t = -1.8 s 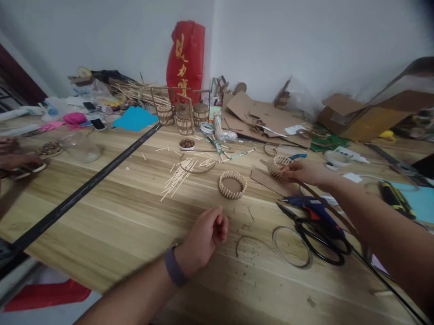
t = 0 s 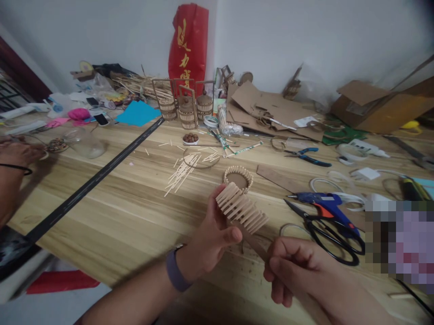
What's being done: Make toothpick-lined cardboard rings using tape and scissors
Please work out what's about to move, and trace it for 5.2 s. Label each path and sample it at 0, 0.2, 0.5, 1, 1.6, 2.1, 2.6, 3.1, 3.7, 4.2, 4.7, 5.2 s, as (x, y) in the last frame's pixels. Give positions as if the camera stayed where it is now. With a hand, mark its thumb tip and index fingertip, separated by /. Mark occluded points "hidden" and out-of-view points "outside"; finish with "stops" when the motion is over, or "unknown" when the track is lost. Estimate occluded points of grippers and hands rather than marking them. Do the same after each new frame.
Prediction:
large toothpick-lined cardboard ring: (241, 209) (242, 209) (243, 211) (245, 212) (246, 217) (248, 218) (246, 215) (250, 218) (250, 219) (239, 206) (252, 220) (253, 223)
long cardboard strip: (256, 246) (257, 247) (258, 248) (255, 246) (249, 244) (252, 248) (274, 247) (277, 249) (275, 251) (260, 237) (291, 250) (290, 250)
left hand: (241, 233)/(229, 187) (242, 233)/(229, 188) (243, 232)/(230, 189) (240, 222)/(232, 190) (238, 220)/(236, 192) (239, 232)/(233, 192) (233, 226)/(233, 187) (229, 212)/(232, 191) (261, 257)/(232, 191) (236, 215)/(237, 185) (245, 229)/(256, 195) (241, 239)/(254, 198)
right hand: (259, 259)/(273, 276) (257, 260)/(272, 277) (255, 260)/(271, 277) (256, 257)/(266, 272) (257, 245)/(264, 265) (260, 241)/(266, 257) (261, 245)/(259, 240) (258, 246)/(259, 237) (257, 252)/(261, 237) (267, 246)/(269, 253) (265, 245)/(266, 253) (265, 243)/(262, 226)

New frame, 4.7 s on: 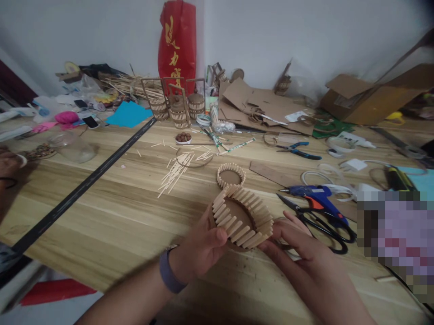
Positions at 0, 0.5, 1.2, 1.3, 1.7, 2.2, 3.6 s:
large toothpick-lined cardboard ring: (242, 217) (244, 219) (244, 213) (244, 213) (244, 216) (234, 207) (246, 215)
long cardboard strip: (279, 244) (279, 244) (273, 236) (274, 237) (272, 240) (254, 237) (278, 243)
left hand: (232, 226)/(246, 191) (228, 236)/(244, 195) (236, 229)/(223, 196) (243, 239)/(224, 196) (258, 259)/(226, 194) (241, 232)/(249, 194) (247, 242)/(238, 194)
right hand: (256, 240)/(258, 247) (256, 238)/(254, 221) (249, 236)/(254, 223) (251, 237)/(256, 224) (250, 243)/(257, 227) (268, 242)/(269, 239) (253, 241)/(257, 223)

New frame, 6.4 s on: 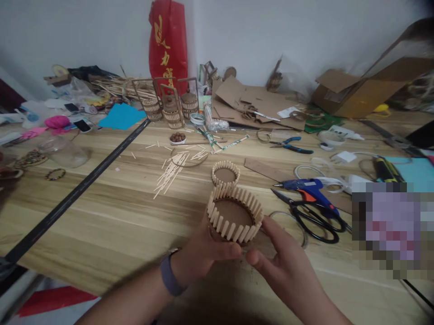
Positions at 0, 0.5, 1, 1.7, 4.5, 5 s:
large toothpick-lined cardboard ring: (235, 214) (236, 217) (232, 214) (270, 179) (250, 179) (249, 175)
long cardboard strip: (244, 247) (259, 235) (257, 226) (249, 169) hidden hidden
left hand: (245, 252)/(244, 208) (238, 252)/(260, 221) (220, 232)/(253, 216) (236, 217)/(238, 206) unknown
right hand: (244, 252)/(242, 214) (247, 232)/(247, 233) (260, 220)/(253, 226) (268, 195)/(266, 197) (249, 140)/(249, 134) (272, 184)/(259, 193)

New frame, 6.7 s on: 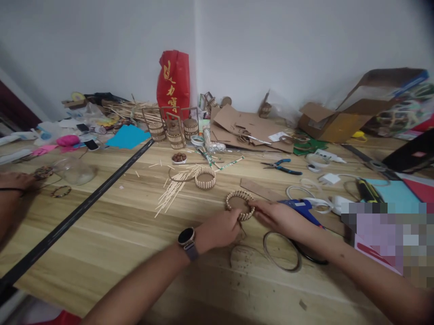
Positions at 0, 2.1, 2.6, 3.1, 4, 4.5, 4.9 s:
curled cardboard strip: hidden hidden hidden hidden (249, 131) (238, 174) (238, 174)
left hand: (235, 223)/(240, 219) (205, 218)/(212, 220) (205, 217)/(212, 220) (207, 218)/(213, 222) (207, 218)/(215, 220) (203, 210)/(209, 209) (219, 199)/(219, 184)

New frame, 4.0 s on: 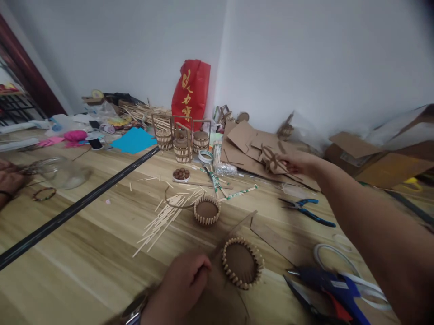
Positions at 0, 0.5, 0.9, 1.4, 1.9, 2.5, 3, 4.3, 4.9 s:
large toothpick-lined cardboard ring: (242, 263) (242, 263) (242, 263) (242, 263) (246, 288) (240, 276) (240, 268) (236, 262) (236, 262)
long cardboard strip: (231, 234) hidden hidden hidden hidden hidden hidden (182, 301) (186, 296)
curled cardboard strip: (271, 160) (250, 217) stops
left hand: (200, 269)/(210, 274) (196, 259)/(205, 258) (220, 259)/(223, 233) (205, 237)/(204, 234) (227, 309)/(240, 268) (240, 302)/(232, 296) (239, 295)/(232, 286) outside outside

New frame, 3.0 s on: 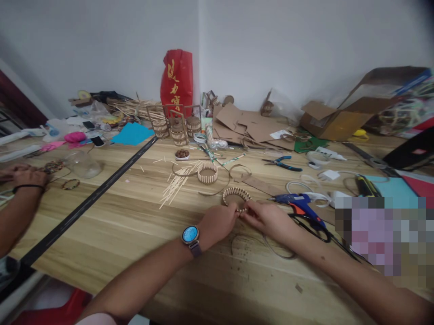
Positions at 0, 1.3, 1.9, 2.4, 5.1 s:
long cardboard strip: hidden (201, 213) (203, 213) (212, 215) (214, 241)
left hand: (237, 214)/(232, 213) (229, 223)/(225, 247) (229, 226)/(225, 251) (228, 220)/(226, 244) (254, 271)/(245, 289)
right hand: (244, 214)/(244, 214) (234, 247)/(231, 238) (239, 242)/(231, 244) (237, 232)/(234, 240) unknown

